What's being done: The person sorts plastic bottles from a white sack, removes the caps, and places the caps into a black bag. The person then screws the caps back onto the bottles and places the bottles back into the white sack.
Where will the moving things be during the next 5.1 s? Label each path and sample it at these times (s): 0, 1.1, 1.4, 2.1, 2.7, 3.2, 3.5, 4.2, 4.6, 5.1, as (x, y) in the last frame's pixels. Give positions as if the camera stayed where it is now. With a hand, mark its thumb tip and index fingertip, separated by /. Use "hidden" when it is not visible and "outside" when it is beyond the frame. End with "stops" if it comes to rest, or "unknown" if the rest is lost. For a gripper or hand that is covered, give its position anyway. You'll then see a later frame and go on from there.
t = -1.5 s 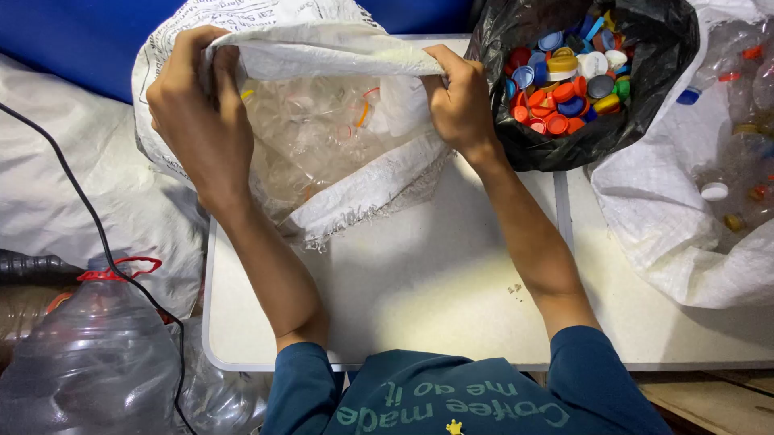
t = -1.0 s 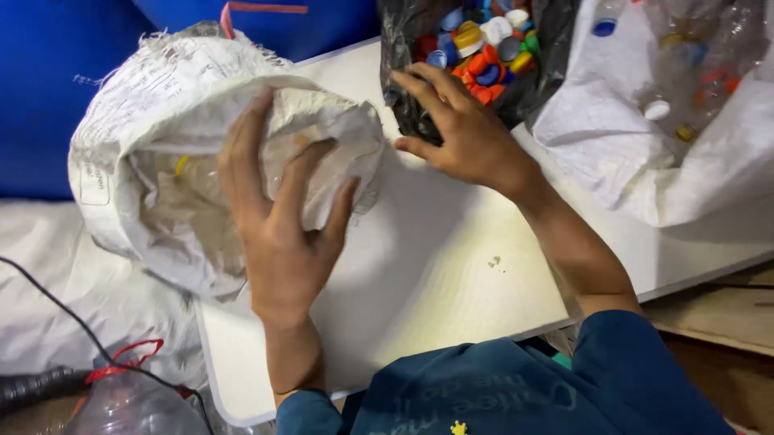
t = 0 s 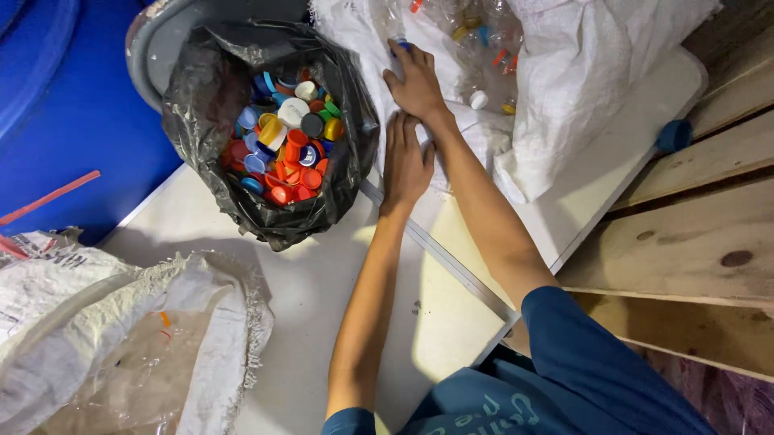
clear plastic bottle with blue neck ring: (391, 19) (416, 110) (389, 140) (287, 247) (271, 244) (266, 324) (238, 354) (246, 330) (289, 297) (232, 346)
dark blue bottle cap: (403, 47) (468, 50) (415, 86) (376, 123) (338, 158) (350, 221) (314, 230) (262, 256) (267, 220) (249, 176)
left hand: (430, 145)/(416, 115) (414, 163)/(374, 108) (414, 173)/(366, 112) (346, 216)/(328, 181) (341, 211)/(299, 170) (351, 288)/(334, 232) (329, 281)/(321, 229) (297, 305)/(285, 269) (316, 274)/(311, 255) (245, 204)/(222, 186)
right hand: (387, 75)/(390, 42) (475, 17)/(471, 23) (408, 59)/(417, 73) (302, 151)/(319, 160) (294, 176)/(318, 152) (316, 236)/(318, 217) (307, 250)/(288, 232) (284, 270)/(259, 268) (278, 232)/(256, 228) (258, 193)/(233, 172)

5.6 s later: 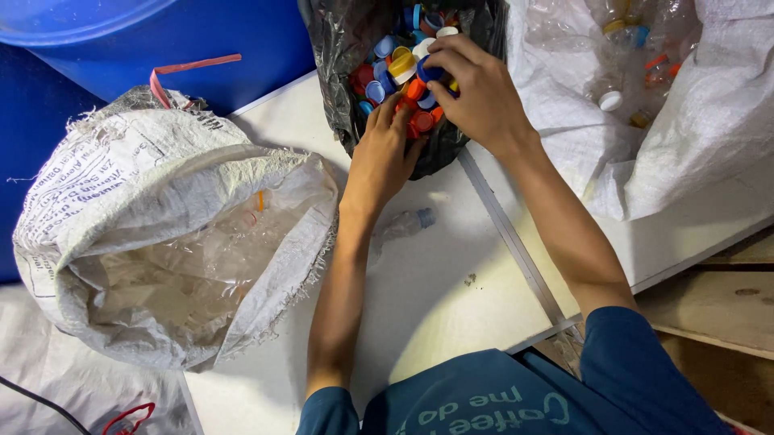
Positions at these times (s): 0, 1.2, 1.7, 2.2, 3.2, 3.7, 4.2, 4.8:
clear plastic bottle with blue neck ring: (392, 232) (410, 216) (411, 154) (432, 168) (466, 183) (439, 155) (430, 150) (481, 215)
dark blue bottle cap: (429, 69) (411, 83) stops
left hand: (420, 141)/(406, 101) (421, 195)/(398, 96) (402, 225)/(430, 153) (434, 228)/(449, 196) (427, 210)/(497, 225) (463, 188)/(449, 166) (452, 170)/(439, 156) (490, 253)/(512, 237)
right hand: (429, 84)/(428, 65) (422, 142)/(413, 115) (430, 126)/(447, 66) (439, 132)/(450, 138) (507, 115)/(501, 115) (413, 112)/(424, 113) (403, 111)/(416, 112) (559, 171)/(511, 181)

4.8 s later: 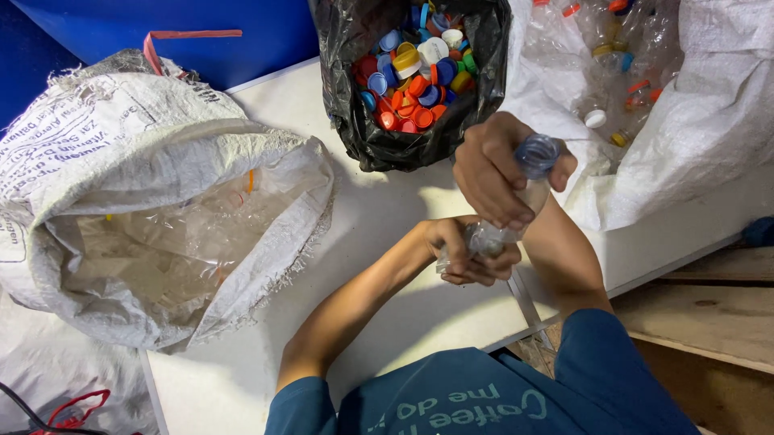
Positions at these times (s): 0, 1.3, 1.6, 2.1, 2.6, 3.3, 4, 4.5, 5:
white woven sack with printed text: (157, 211) (157, 211) (157, 211) (157, 211) (157, 211) (129, 231) (129, 215) (126, 202) (126, 202)
clear plastic bottle with blue neck ring: (505, 211) (461, 200) (451, 159) (444, 122) (429, 141) (100, 249) (140, 215) (169, 191) (169, 191)
left hand: (493, 254)/(515, 240) (428, 267)/(451, 254) (432, 224)/(440, 188) (431, 153)/(420, 131) (412, 152)/(394, 124) (137, 249)/(23, 203) (101, 234)/(5, 181) (297, 237)/(267, 175) (537, 198)/(554, 157)
right hand: (581, 177)/(531, 183) (484, 184)/(493, 179) (461, 141)/(477, 141) (441, 91)/(455, 100) (446, 104)/(459, 115) (175, 209)/(141, 212) (186, 181)/(135, 161) (368, 170)/(354, 154) (564, 70)/(587, 30)

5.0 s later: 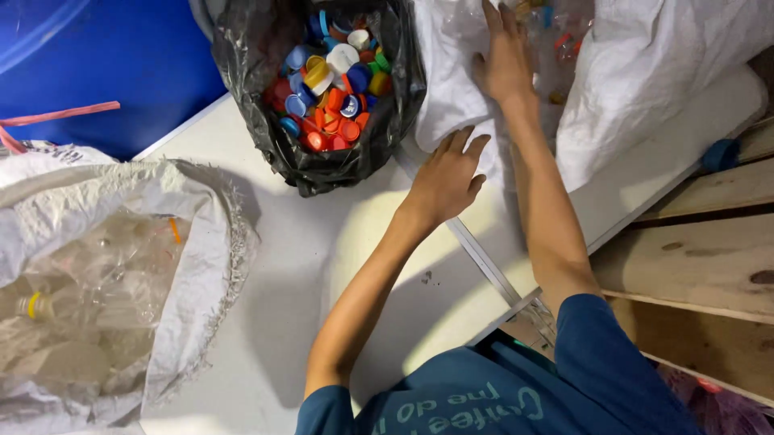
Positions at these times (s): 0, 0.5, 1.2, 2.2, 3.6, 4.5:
clear plastic bottle with red neck ring: hidden (504, 17) (175, 174) (170, 176) (264, 264) (271, 319)
red-orange bottle cap: hidden hidden (43, 143) (54, 167) (268, 187) (282, 255)
left hand: (479, 179)/(484, 135) (420, 90)/(436, 66) (122, 160)/(164, 114) (124, 161)/(157, 127) (274, 218)/(251, 205) (306, 244)/(331, 221)
right hand: (481, 45)/(489, 1) (467, 11)/(477, 9) (251, 202)/(264, 174) (213, 167)/(223, 128) (259, 174)/(285, 169) (294, 223)/(311, 216)

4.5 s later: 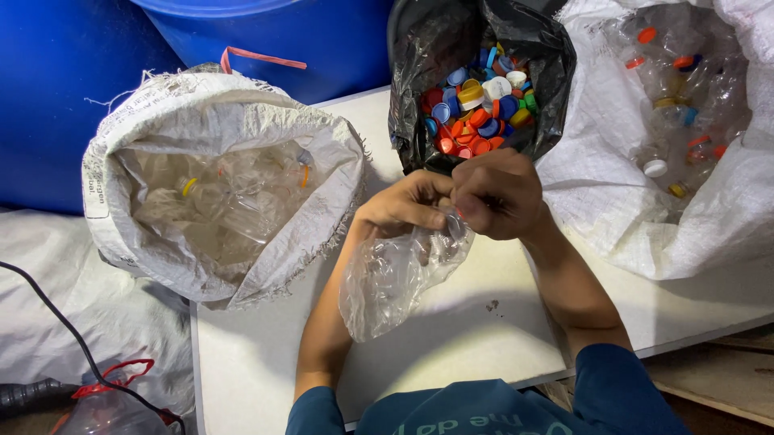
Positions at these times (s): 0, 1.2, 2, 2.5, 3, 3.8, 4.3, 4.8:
clear plastic bottle with red neck ring: (399, 268) (401, 233) (425, 231) (415, 229) (415, 224) (460, 223) (458, 172) (465, 186)
red-orange bottle cap: (474, 208) (499, 122) (503, 98) (499, 107) stops
left hand: (441, 223)/(464, 215) (410, 219)/(421, 210) (469, 173)/(462, 136) (417, 240)/(424, 204) (412, 239)/(419, 204) (427, 281)/(456, 235) (460, 211)/(463, 159) (457, 234)/(477, 214)
right hand: (458, 198)/(469, 199) (493, 139)/(486, 114) (494, 104)/(492, 92) (479, 171)/(470, 144) (484, 239)/(437, 181) (460, 231)/(457, 190) (438, 168)/(452, 141) (475, 178)/(457, 142)

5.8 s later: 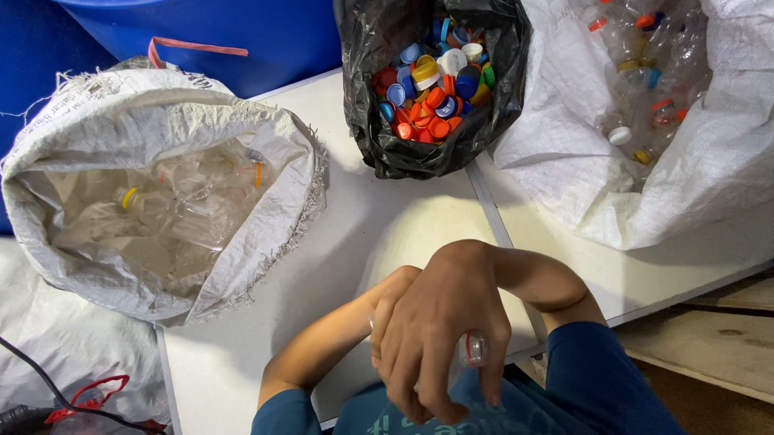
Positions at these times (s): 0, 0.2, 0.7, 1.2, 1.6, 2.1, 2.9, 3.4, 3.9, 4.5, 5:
clear plastic bottle with red neck ring: (435, 341) (425, 354) (384, 293) (420, 219) (415, 197) (396, 149) (461, 223) (491, 259) (440, 171) (413, 169) (403, 183)
left hand: (467, 322)/(508, 306) (438, 305)/(468, 283) (399, 278)/(406, 248) (428, 221)/(418, 206) (433, 192)/(420, 172) (433, 174)/(416, 145) (433, 288)/(450, 265) (472, 313)/(470, 292) (455, 192)/(450, 181) (431, 159)/(417, 139) (406, 174)/(389, 132)
right hand: (505, 417)/(465, 418) outside/(435, 393) (362, 341)/(377, 307) (381, 253)/(404, 230) (374, 210)/(398, 198) (355, 150)/(379, 135) (466, 144)/(474, 216) (461, 176)/(513, 245) (441, 82)/(448, 158) (394, 123)/(407, 164) (379, 161)/(397, 189)

